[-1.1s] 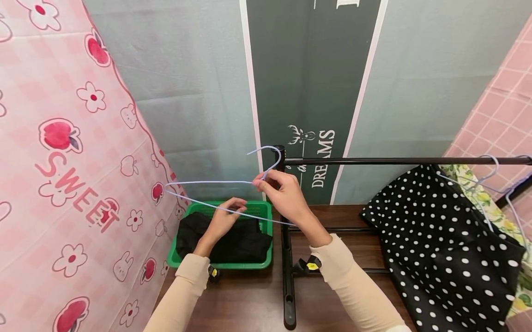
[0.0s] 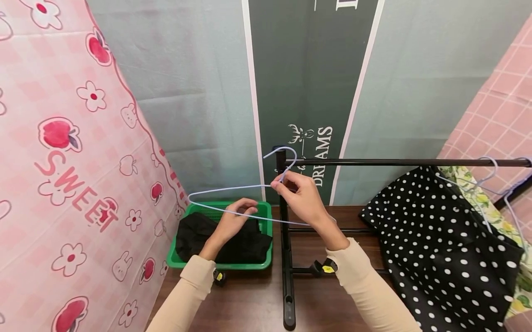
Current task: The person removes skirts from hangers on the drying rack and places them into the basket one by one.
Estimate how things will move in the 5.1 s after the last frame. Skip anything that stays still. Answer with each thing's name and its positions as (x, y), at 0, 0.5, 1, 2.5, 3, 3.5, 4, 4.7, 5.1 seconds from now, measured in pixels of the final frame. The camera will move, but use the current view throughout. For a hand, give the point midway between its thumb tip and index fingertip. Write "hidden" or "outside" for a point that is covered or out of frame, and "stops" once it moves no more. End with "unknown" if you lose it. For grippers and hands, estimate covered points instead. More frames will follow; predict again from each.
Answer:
light blue wire hanger: (267, 196) (276, 197) (287, 197) (330, 196) (344, 196) (356, 198) (364, 199) stops
left hand: (261, 208) (268, 205) (278, 204) (291, 204) stops
right hand: (280, 187) (288, 187) (299, 185) (344, 188) (356, 184) (366, 185) (374, 186) stops

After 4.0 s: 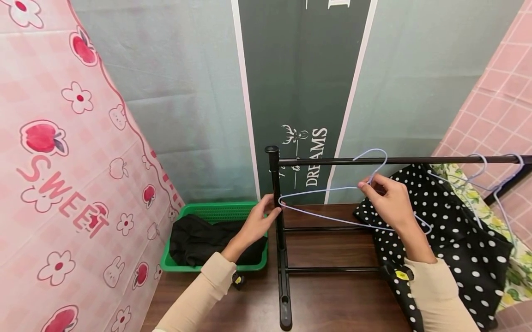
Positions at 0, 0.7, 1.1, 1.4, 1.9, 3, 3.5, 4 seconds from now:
light blue wire hanger: (358, 198) (355, 194) (355, 196) (356, 200) (355, 205) (350, 209) (351, 201) (351, 201)
right hand: (368, 185) (366, 184) (365, 185) (363, 184) (359, 185) (357, 191) (365, 189) (383, 188)

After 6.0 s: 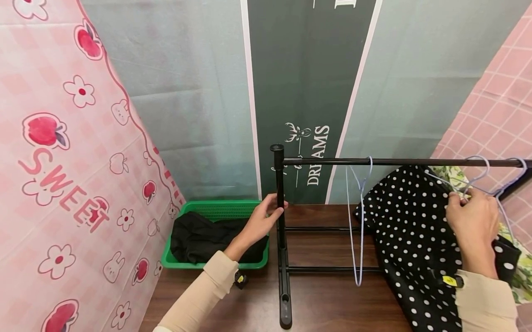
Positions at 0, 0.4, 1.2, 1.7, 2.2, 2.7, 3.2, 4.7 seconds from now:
black polka dot skirt: (431, 244) (428, 240) (426, 238) (424, 236) (423, 236) (429, 233) (430, 235) (426, 243)
light blue wire hanger: (467, 186) (468, 186) (473, 183) (481, 181) (488, 181) (499, 180) (507, 182) (507, 185)
right hand: (473, 195) (476, 191) (484, 186) (491, 183) (497, 184) (511, 184) (522, 187) (531, 188)

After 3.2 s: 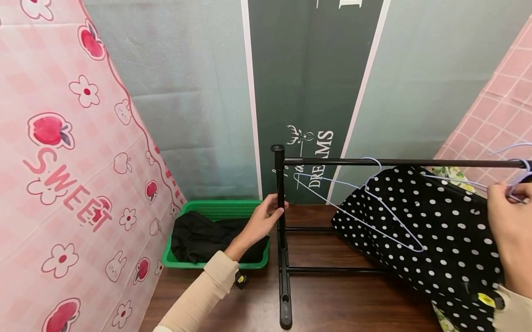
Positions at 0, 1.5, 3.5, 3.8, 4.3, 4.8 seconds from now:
black polka dot skirt: (432, 242) (431, 248) hidden (424, 258) (416, 254) (410, 253)
light blue wire hanger: (508, 190) (510, 192) hidden (496, 201) (501, 196) (492, 194)

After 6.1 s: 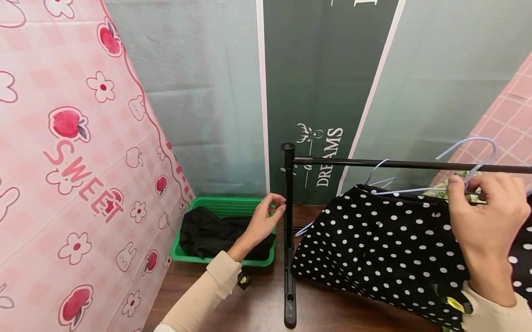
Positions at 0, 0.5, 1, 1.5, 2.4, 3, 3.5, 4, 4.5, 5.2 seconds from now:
black polka dot skirt: (407, 251) (403, 249) (396, 248) (385, 250) (370, 245) (353, 242) (333, 234) (313, 231) (302, 230) (289, 227)
light blue wire hanger: (465, 185) (450, 182) (430, 179) (398, 179) (381, 178) (371, 178) (355, 175) (338, 172) (326, 170) (311, 166)
left hand: (291, 205) (296, 206) (303, 207) (301, 210) (291, 208) (281, 204) (267, 200) (253, 195) (242, 193) (230, 185)
right hand: (478, 183) (459, 178) (437, 175) (404, 178) (391, 180) (379, 184) (362, 181) (346, 179) (332, 176) (318, 173)

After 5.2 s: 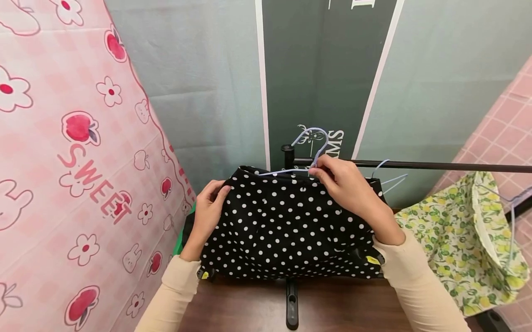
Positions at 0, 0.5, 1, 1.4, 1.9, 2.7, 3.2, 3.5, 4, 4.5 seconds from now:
black polka dot skirt: (291, 227) (285, 226) (280, 223) (270, 221) (260, 223) (247, 222) (245, 220) (244, 219) (236, 215) (230, 210)
light blue wire hanger: (313, 168) (305, 167) (296, 166) (286, 165) (275, 166) (263, 167) (260, 166) (258, 165) (251, 162) (246, 156)
left hand: (233, 187) (227, 183) (218, 179) (208, 176) (196, 175) (180, 174) (174, 172) unknown
right hand: (319, 174) (312, 173) (302, 171) (292, 171) (280, 172) (267, 174) (267, 173) (264, 172) (256, 168) (250, 161)

